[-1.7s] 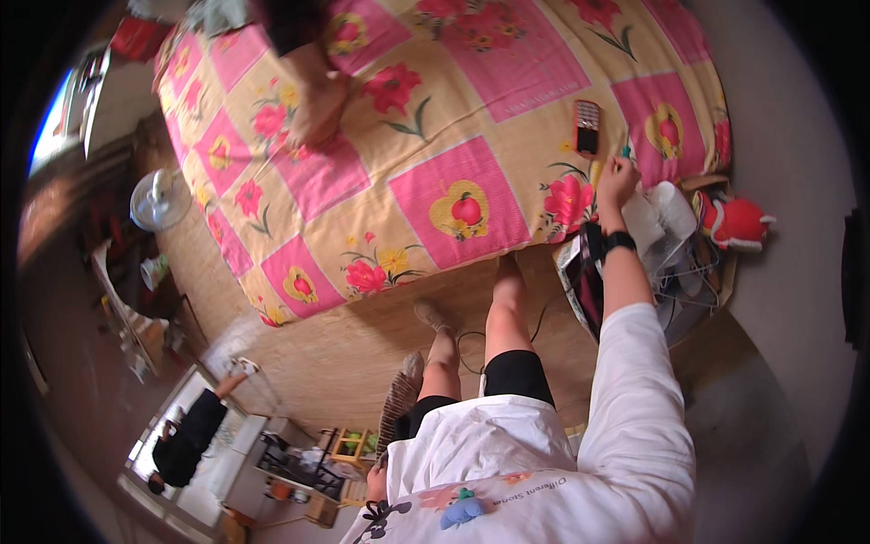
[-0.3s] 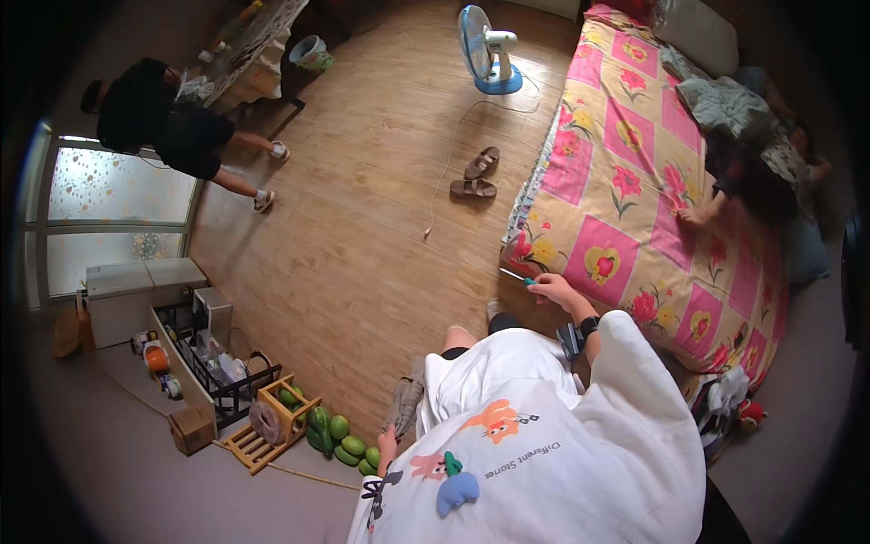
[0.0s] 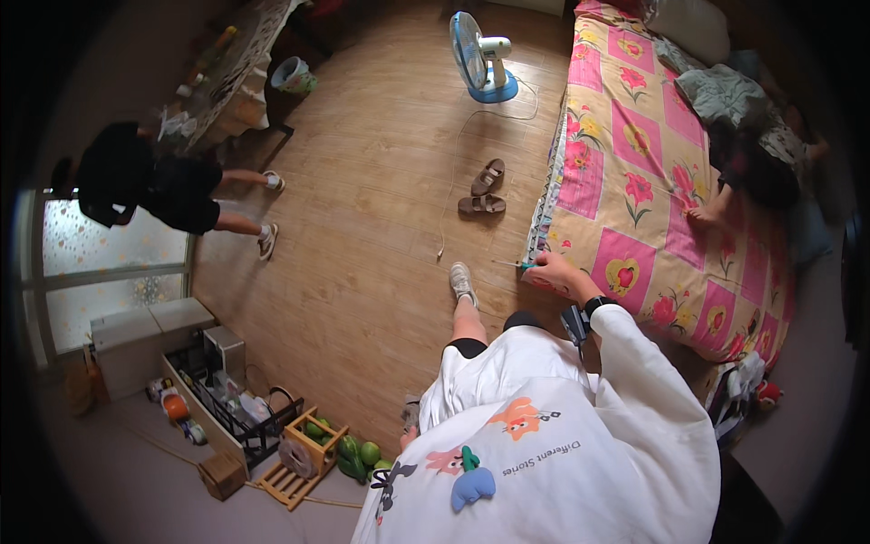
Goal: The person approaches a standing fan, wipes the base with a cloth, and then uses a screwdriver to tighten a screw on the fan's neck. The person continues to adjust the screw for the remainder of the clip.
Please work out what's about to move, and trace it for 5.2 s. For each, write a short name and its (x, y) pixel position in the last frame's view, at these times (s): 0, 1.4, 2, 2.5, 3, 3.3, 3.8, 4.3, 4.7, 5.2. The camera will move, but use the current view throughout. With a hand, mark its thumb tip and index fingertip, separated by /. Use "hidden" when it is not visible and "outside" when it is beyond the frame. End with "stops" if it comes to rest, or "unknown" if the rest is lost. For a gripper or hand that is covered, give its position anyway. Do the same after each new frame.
green-handled screwdriver: (519, 265) (554, 248) (501, 137) (499, 119) (567, 140) (551, 103) (444, 57) (461, 39) (465, 49) (490, 62)
gray-brown cloth: (411, 412) hidden (361, 113) (366, 93) (393, 79) (381, 68) (356, 39) (379, 20) (377, 39) (362, 66)
left hand: (413, 422)/(416, 429) (382, 221)/(380, 229) (340, 115)/(337, 129) (352, 93)/(350, 104) (373, 78)/(369, 89) (368, 67)/(364, 79) (344, 39)/(342, 46) (351, 12)/(351, 18) (340, 33)/(342, 39) (342, 62)/(333, 72)
right hand: (530, 272)/(536, 275) (556, 258)/(552, 264) (502, 142)/(496, 147) (497, 123)/(494, 127) (561, 142)/(557, 149) (547, 105)/(544, 110) (437, 58)/(436, 64) (454, 36)/(452, 39) (460, 49)/(465, 50) (482, 60)/(484, 63)

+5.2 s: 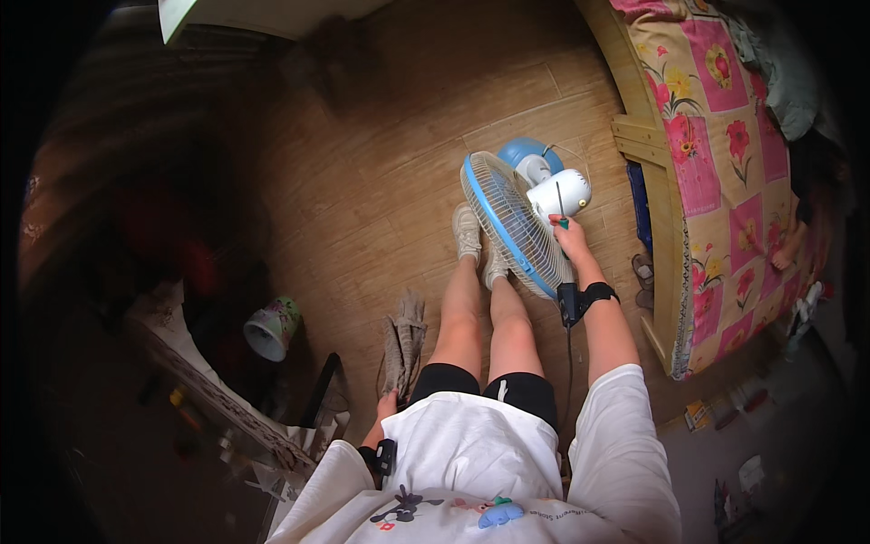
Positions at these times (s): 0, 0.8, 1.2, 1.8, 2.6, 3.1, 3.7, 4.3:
green-handled screwdriver: (563, 218) (562, 197) (575, 162) (530, 169) (535, 147) (593, 142) (643, 255) (588, 290)
gray-brown cloth: (402, 347) (420, 336) (427, 341) (428, 337) (430, 342) (428, 339) (464, 336) (455, 317)
blue and white standing fan: (525, 212) (539, 209) (567, 170) (521, 185) (526, 169) (526, 165) stops
left hand: (395, 387)/(398, 397) (406, 385)/(411, 402) (413, 388)/(416, 405) (416, 387)/(421, 403) (418, 390)/(424, 403) (415, 379)/(426, 388) (456, 378)/(468, 377) (448, 361)/(458, 362)
right hand: (554, 226)/(549, 218) (562, 205)/(562, 201) (581, 166)/(577, 165) (537, 176)/(538, 173) (543, 154)/(541, 148) (583, 149)/(574, 142) (630, 252)/(627, 248) (572, 292)/(567, 287)

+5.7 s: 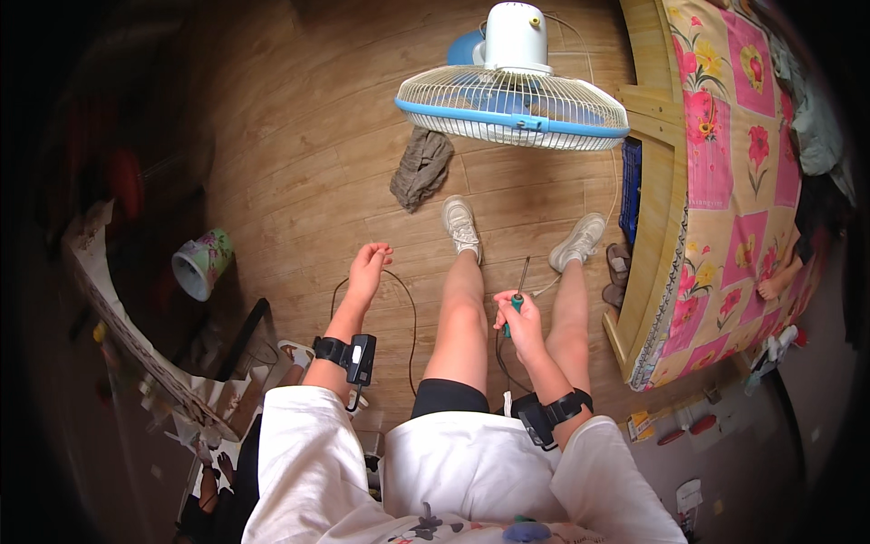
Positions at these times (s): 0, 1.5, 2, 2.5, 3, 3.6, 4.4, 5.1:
green-handled screwdriver: (518, 298) (581, 96) (572, 128) (553, 142) (571, 137) stops
gray-brown cloth: (421, 167) (421, 167) (428, 165) (466, 162) (492, 162) (485, 143) (506, 149) (490, 156)
left hand: (383, 249)/(389, 247) (518, 150)/(516, 144) (422, 158)/(416, 150) (468, 155)/(460, 144) (487, 145)/(485, 141) (476, 114)/(479, 98) (506, 131)/(516, 122) (465, 136)/(493, 136)
right hand: (502, 301)/(499, 298) (575, 91)/(578, 90) (576, 129)/(578, 124) (559, 138)/(555, 127) (513, 141)/(507, 139) (503, 135)/(495, 134) (524, 167)/(521, 168) (510, 145)/(505, 141)

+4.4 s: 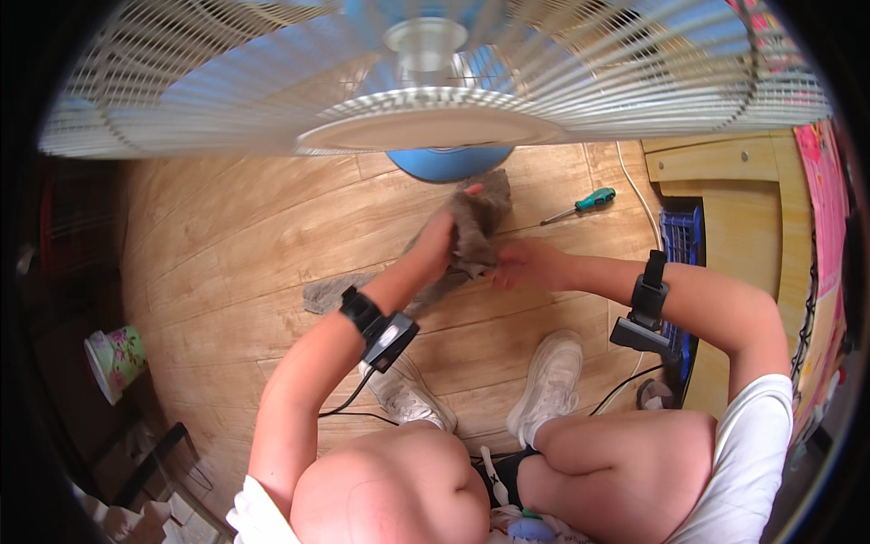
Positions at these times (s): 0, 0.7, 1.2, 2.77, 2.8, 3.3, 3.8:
gray-brown cloth: (462, 242) (424, 256) (428, 262) (434, 273) (434, 271) (432, 267) (440, 266)
left hand: (461, 206)/(481, 191) (377, 220)/(433, 216) (383, 226)/(443, 233) (429, 270)/(448, 262) (426, 267)/(446, 259) (408, 248)/(438, 237) (412, 251)/(442, 241)
right hand: (500, 277)/(495, 278) (470, 233)/(460, 227) (470, 220)/(462, 224) (471, 259)/(474, 254) (472, 253)/(474, 249) (474, 271)/(468, 259) (482, 240)/(483, 235)

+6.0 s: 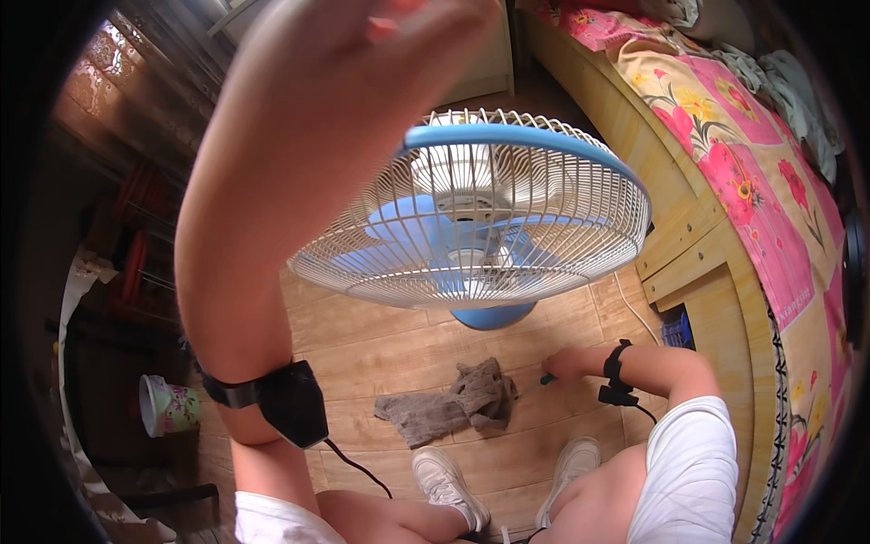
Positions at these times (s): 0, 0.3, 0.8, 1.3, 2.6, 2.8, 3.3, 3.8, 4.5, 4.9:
green-handled screwdriver: (548, 378) (561, 388) (510, 407) (600, 141) (658, 1) hidden hidden hidden (698, 219) (641, 292)
blue and white standing fan: (472, 220) (452, 223) (386, 231) (351, 248) (481, 209) (484, 206) (484, 206) (468, 222) (480, 254) (484, 254)
left hand: (435, 61)/(454, 38) (458, 121)/(445, 111) (365, 99)/(399, 127) (369, 119)/(394, 129) (343, 154)/(355, 153) (343, 153)/(350, 154) (342, 158)/(352, 154) (340, 210)/(334, 204) (331, 335)/(345, 307) (333, 332)/(346, 303)
right hand: (555, 384)/(553, 372) (569, 395)/(571, 383) (519, 414)/(520, 402) (620, 210)/(676, 120) (581, 128)/(569, 80) (578, 130)/(567, 82) (566, 115)/(555, 65) (582, 180)/(571, 128) (616, 299)/(684, 239) (641, 351)/(717, 322)

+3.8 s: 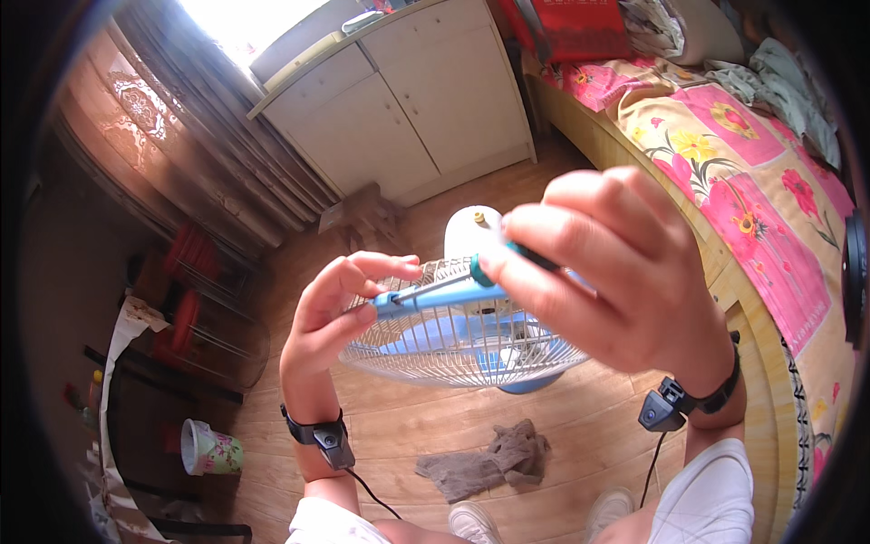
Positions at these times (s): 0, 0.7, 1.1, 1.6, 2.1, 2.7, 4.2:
green-handled screwdriver: (480, 271) (526, 356) (537, 380) (519, 378) (512, 390) (537, 253) (546, 251)
blue and white standing fan: (469, 316) (485, 337) (488, 337) (488, 339) (487, 342) (437, 345) (397, 352)
left hand: (375, 309)/(370, 306) (370, 399)/(379, 380) (371, 397)/(380, 378) (370, 398)/(377, 382) (366, 395)/(378, 380) (404, 291)/(414, 289) (399, 277)/(408, 273)
right hand: (536, 286)/(513, 257) (538, 378)/(566, 341) (566, 412)/(598, 394) (552, 394)/(566, 384) (549, 407)/(553, 395) (581, 270)/(576, 229) (577, 254)/(577, 216)

